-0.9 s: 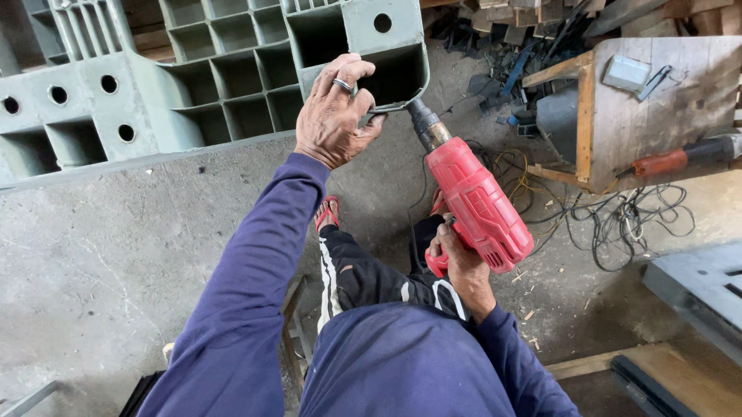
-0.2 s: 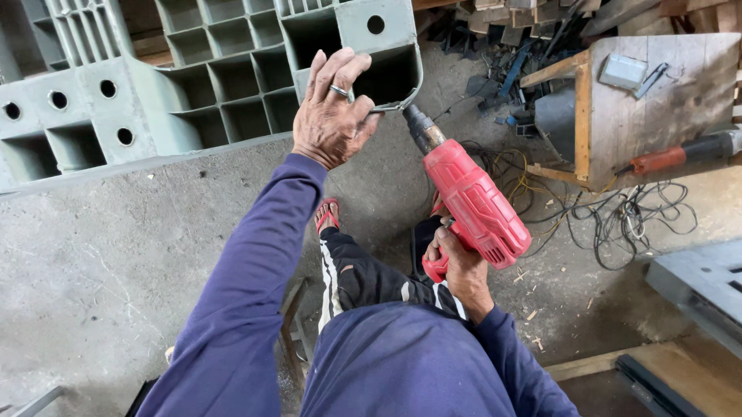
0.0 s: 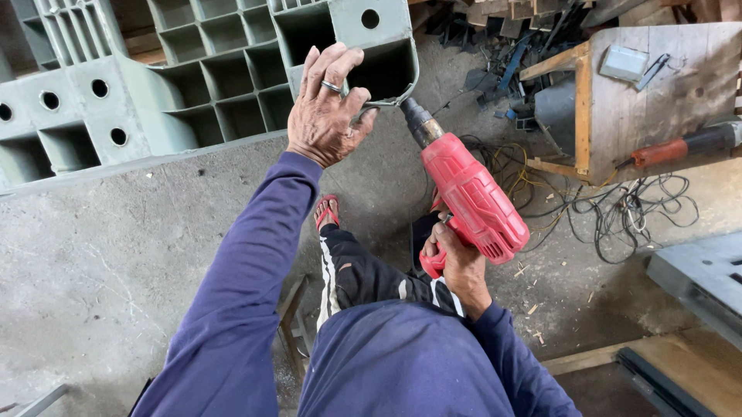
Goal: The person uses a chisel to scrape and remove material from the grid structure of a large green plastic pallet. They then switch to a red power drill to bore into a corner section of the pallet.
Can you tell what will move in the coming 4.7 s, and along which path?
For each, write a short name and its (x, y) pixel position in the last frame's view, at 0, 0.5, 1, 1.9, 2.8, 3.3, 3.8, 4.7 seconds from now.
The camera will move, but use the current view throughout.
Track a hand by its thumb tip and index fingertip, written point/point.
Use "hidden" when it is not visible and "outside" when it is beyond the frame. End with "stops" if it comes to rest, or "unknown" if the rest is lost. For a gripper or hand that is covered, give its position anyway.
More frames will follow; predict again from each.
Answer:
left hand: (372, 113)/(360, 101) (373, 111)/(357, 103) (363, 105)/(355, 91) (316, 43)/(312, 34) unknown

